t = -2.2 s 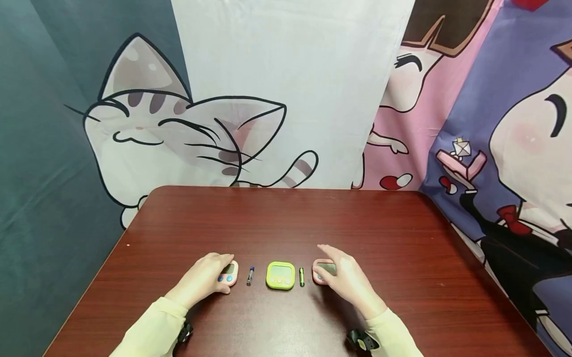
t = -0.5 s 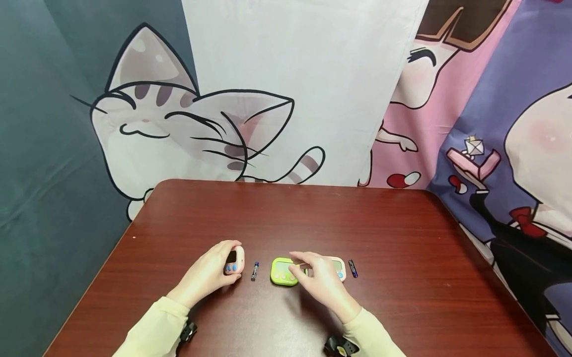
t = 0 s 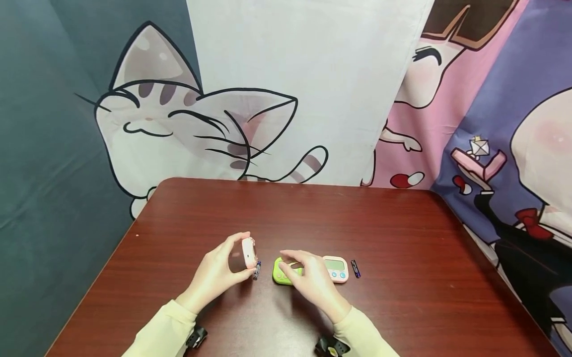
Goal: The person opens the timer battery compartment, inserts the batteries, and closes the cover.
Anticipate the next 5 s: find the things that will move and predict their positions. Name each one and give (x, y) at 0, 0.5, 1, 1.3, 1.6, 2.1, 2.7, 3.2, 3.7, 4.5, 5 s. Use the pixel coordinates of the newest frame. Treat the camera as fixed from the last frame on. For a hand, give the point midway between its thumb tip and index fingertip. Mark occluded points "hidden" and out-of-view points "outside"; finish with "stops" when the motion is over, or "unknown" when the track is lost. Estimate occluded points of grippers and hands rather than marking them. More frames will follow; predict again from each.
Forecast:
pink digital timer: (248, 253) (259, 256) (265, 261) (268, 263) (268, 263) (272, 261) (270, 272) (268, 278) (267, 282) (263, 280) (252, 278)
pink battery cover: hidden hidden hidden hidden hidden hidden (283, 274) (281, 278) (279, 283) (279, 279) (275, 284)
left hand: (250, 254) (256, 260) (261, 268) (263, 271) (263, 270) (268, 269) (267, 277) (270, 280) (269, 285) (264, 283) (253, 282)
right hand: (278, 261) (281, 250) (273, 265) (273, 267) (272, 268) (276, 265) (274, 272) (275, 277) (277, 283) (276, 270) (270, 280)

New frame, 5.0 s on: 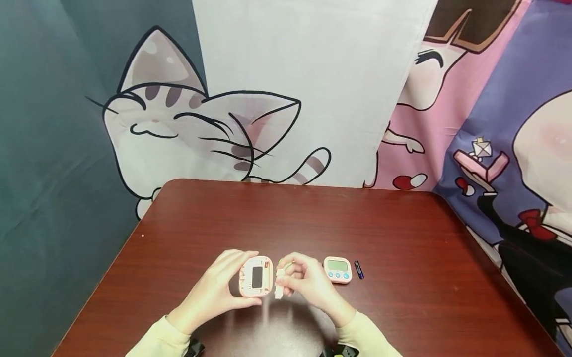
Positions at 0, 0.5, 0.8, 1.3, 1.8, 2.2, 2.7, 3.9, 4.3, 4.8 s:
pink digital timer: (256, 277) (249, 275) (245, 269) (232, 260) (234, 260) (232, 257) (233, 259) (234, 261) (238, 262) (245, 264)
pink battery cover: (280, 284) (275, 311) (272, 315) (272, 311) stops
left hand: (258, 281) (252, 278) (248, 272) (235, 262) (236, 263) (234, 259) (235, 261) (236, 263) (241, 265) (247, 267)
right hand: (275, 279) (267, 306) (269, 310) (268, 307) (262, 285) (259, 275) (257, 280) (253, 266) (255, 262) (257, 263)

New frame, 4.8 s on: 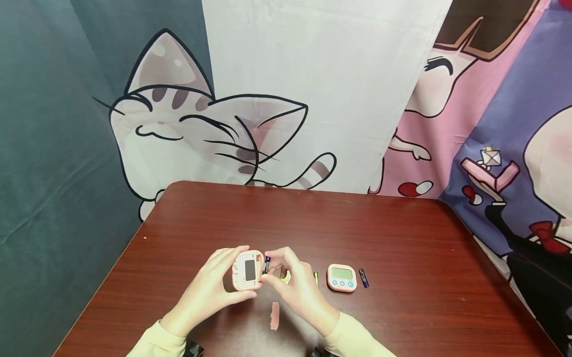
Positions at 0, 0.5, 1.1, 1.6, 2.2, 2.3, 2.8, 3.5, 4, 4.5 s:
pink digital timer: (248, 270) (251, 273) (247, 270) (247, 269) (252, 276) (253, 277) (257, 289) (259, 291) (259, 290) (254, 285)
black and blue battery: (266, 266) (268, 271) (263, 276) (258, 281) (262, 275) (264, 279) (268, 289) (270, 290) (269, 286) (265, 286)
left hand: (251, 273) (255, 275) (250, 273) (250, 272) (255, 279) (255, 281) (260, 292) (260, 296) (261, 295) (257, 290)
right hand: (261, 270) (262, 275) (257, 290) (257, 297) (259, 295) (260, 290) (262, 287) (264, 292) (263, 289) (268, 288)

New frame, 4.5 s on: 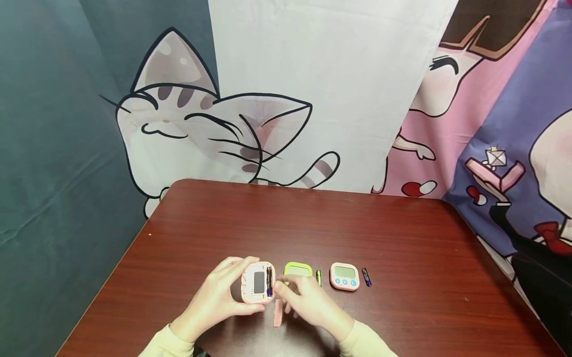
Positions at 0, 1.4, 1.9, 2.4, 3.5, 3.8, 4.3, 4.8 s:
pink digital timer: (258, 282) (252, 280) (252, 280) (253, 282) (266, 291) (268, 292) (270, 293) (272, 299)
pink battery cover: (278, 313) (273, 305) (279, 291) (279, 283) (281, 294) (283, 297) (285, 298) (286, 302)
black and blue battery: (269, 283) (263, 279) (263, 279) (264, 281) (275, 286) (278, 290) (281, 290) hidden
left hand: (260, 287) (254, 283) (254, 284) (256, 285) (267, 295) (270, 296) (273, 298) (275, 304)
right hand: (272, 286) (270, 311) (276, 290) (278, 280) (275, 294) (276, 303) (280, 306) (282, 309)

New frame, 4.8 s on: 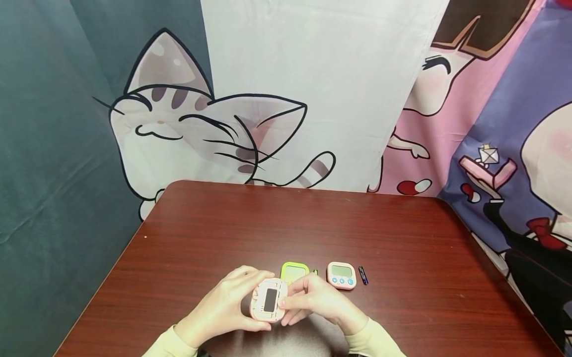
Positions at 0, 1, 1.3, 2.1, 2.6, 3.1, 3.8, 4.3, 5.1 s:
pink digital timer: (269, 299) (270, 293) (265, 287) (270, 290) (272, 289) (270, 290) (266, 292) (266, 289) (254, 276)
pink battery cover: (282, 301) (282, 293) (278, 287) hidden hidden hidden hidden hidden hidden
left hand: (272, 304) (273, 296) (267, 292) (265, 290) (265, 294) (267, 295) (265, 295) (264, 290) (249, 278)
right hand: (278, 309) (279, 298) (275, 297) (279, 303) (283, 300) (280, 304) (270, 307) (270, 292) (260, 280)

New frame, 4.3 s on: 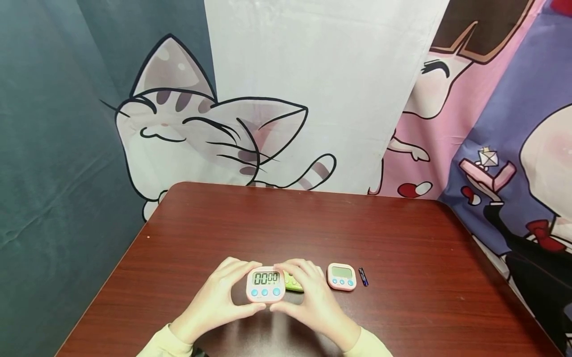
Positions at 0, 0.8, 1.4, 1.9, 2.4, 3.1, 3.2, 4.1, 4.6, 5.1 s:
pink digital timer: (265, 285) (255, 274) (250, 269) stops
lime green digital timer: (293, 282) (293, 282) (293, 282) (293, 282) (293, 282) (293, 282) (293, 282) (317, 277) (319, 275) (326, 267)
left hand: (264, 289) (250, 278) (246, 275) (244, 276) (251, 270) (281, 276) (283, 281) (288, 284) (290, 282) (293, 269)
right hand: (271, 291) (261, 280) (256, 276) (256, 276) (267, 264) (299, 273) (300, 275) (299, 278) (301, 274) (308, 261)

